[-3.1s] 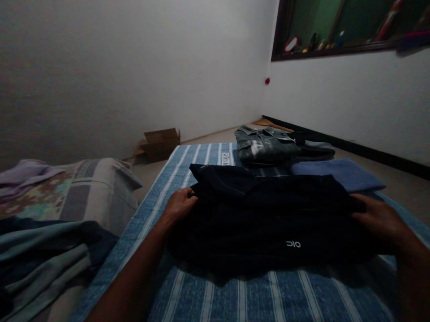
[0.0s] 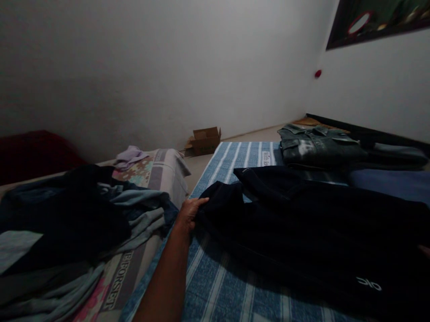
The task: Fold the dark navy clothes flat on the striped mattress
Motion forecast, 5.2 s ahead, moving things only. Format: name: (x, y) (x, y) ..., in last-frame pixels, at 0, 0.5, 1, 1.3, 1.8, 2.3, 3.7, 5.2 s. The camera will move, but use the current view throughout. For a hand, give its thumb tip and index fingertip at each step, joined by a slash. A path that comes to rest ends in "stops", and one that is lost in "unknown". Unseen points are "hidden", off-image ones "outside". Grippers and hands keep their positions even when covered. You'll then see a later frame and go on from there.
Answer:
dark navy pants with white logo: (306, 228) (301, 234) (279, 235) (278, 235) (277, 232) (284, 235) (288, 234) (288, 237)
left hand: (210, 199)/(207, 201) (196, 204)/(194, 198) (173, 226)/(168, 218) (170, 221)/(168, 220) (162, 228)/(155, 220) (154, 226)/(140, 219) (280, 197)/(278, 179) (253, 209)/(256, 201)

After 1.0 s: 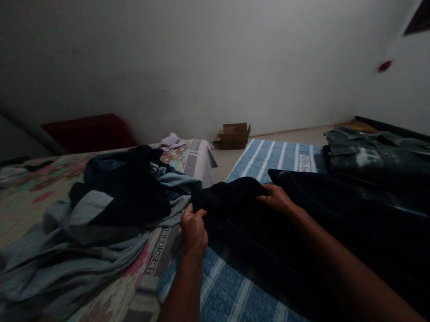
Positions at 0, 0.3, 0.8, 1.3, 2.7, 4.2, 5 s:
dark navy pants with white logo: (322, 250) (318, 249) (315, 246) (328, 252) (331, 251) (333, 256) (331, 259)
left hand: (207, 211)/(203, 202) (204, 205)/(202, 204) (195, 210)/(190, 201) (189, 206)/(178, 197) (322, 207)/(321, 187) (287, 214)/(290, 205) (278, 236)/(282, 230)
right hand: (258, 198)/(258, 197) (254, 198)/(261, 199) (255, 194)/(263, 194) (259, 215)/(261, 213) (285, 294)/(290, 301) (295, 292)/(292, 302) (276, 196)/(275, 198)

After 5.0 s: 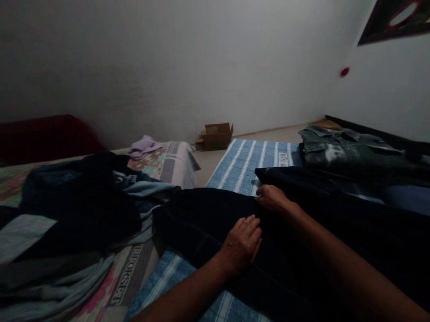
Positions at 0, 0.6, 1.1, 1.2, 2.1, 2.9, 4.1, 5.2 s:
dark navy pants with white logo: (309, 255) (301, 250) (301, 250) (300, 249) (284, 244) (284, 245) (276, 238) (277, 239)
left hand: (260, 239)/(264, 232) (262, 241)/(264, 233) (267, 244)/(261, 220) (262, 236)/(251, 212) (251, 231)/(235, 205) (244, 227)/(233, 211) (246, 228)/(230, 211) (245, 229)/(233, 214)
right hand: (258, 197)/(257, 199) (251, 201)/(259, 201) (253, 198)/(262, 202) (253, 197)/(263, 202) (219, 196)/(225, 196) (213, 192)/(222, 197) (214, 204)/(215, 202) (219, 206)/(212, 205)

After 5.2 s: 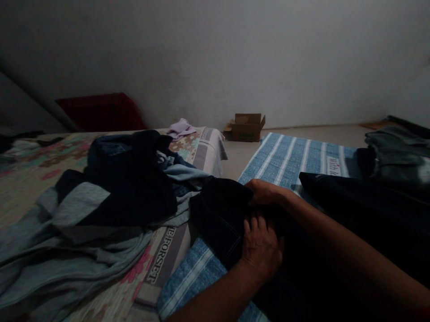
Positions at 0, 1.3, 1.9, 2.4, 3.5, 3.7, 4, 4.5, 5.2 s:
dark navy pants with white logo: (329, 264) (366, 285) (366, 288) (352, 286) (365, 278) (367, 280) (358, 271) (359, 268) (351, 261)
left hand: (281, 237)/(268, 216) (263, 220)/(248, 199) (305, 232)/(298, 211) (308, 234)/(300, 213) (401, 287)/(395, 269) (403, 290)/(396, 264) (394, 288)/(396, 264) (413, 306)/(416, 280) outside
right hand: (254, 204)/(246, 201) (301, 266)/(301, 238) (343, 247)/(333, 235) (335, 215)/(337, 209) outside outside outside outside unknown

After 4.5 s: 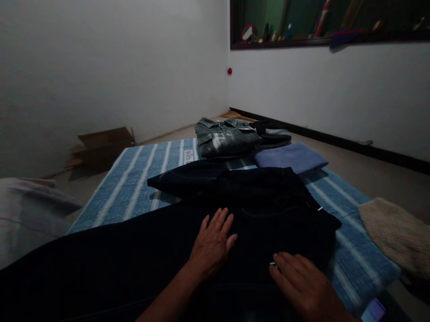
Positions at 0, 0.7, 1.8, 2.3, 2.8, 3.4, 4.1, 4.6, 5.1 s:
dark navy pants with white logo: (198, 246) (198, 242) (197, 237) (197, 238) (199, 236) (199, 236) (199, 235) (198, 238) (199, 238)
left hand: (233, 236)/(233, 217) (256, 244)/(254, 221) (284, 262)/(282, 239) (284, 263)/(282, 239) (285, 263)/(282, 240) (286, 261)/(270, 222) (282, 233)/(271, 206) (286, 224)/(280, 207) (306, 237)/(292, 211)
right hand: (287, 279)/(268, 270) (306, 262)/(286, 253) (249, 174)/(252, 169) (249, 187)/(251, 179) (251, 168)/(252, 167) (262, 162)/(259, 162) (276, 198)/(273, 196) (314, 205)/(315, 211) (322, 220)/(322, 218)

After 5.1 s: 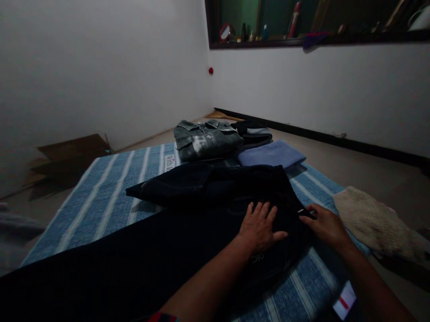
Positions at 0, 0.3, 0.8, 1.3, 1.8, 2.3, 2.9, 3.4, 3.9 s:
dark navy pants with white logo: (181, 250) (184, 255) (190, 263) (197, 263) (197, 263) (197, 263) (194, 262) (187, 261) (200, 253)
left hand: (289, 233)/(277, 208) (284, 233)/(276, 210) (256, 236)/(246, 211) (240, 243)/(228, 218) (232, 236)/(224, 215) (231, 237)/(223, 218) (196, 190)/(196, 189) outside (4, 258)/outside
right hand: (303, 215)/(304, 213) (280, 217)/(275, 214) (249, 242)/(251, 219) (252, 246)/(253, 220) (233, 253)/(235, 225) (232, 255)/(233, 228) (231, 255)/(231, 227) (231, 255)/(231, 228) (233, 240)/(231, 226)

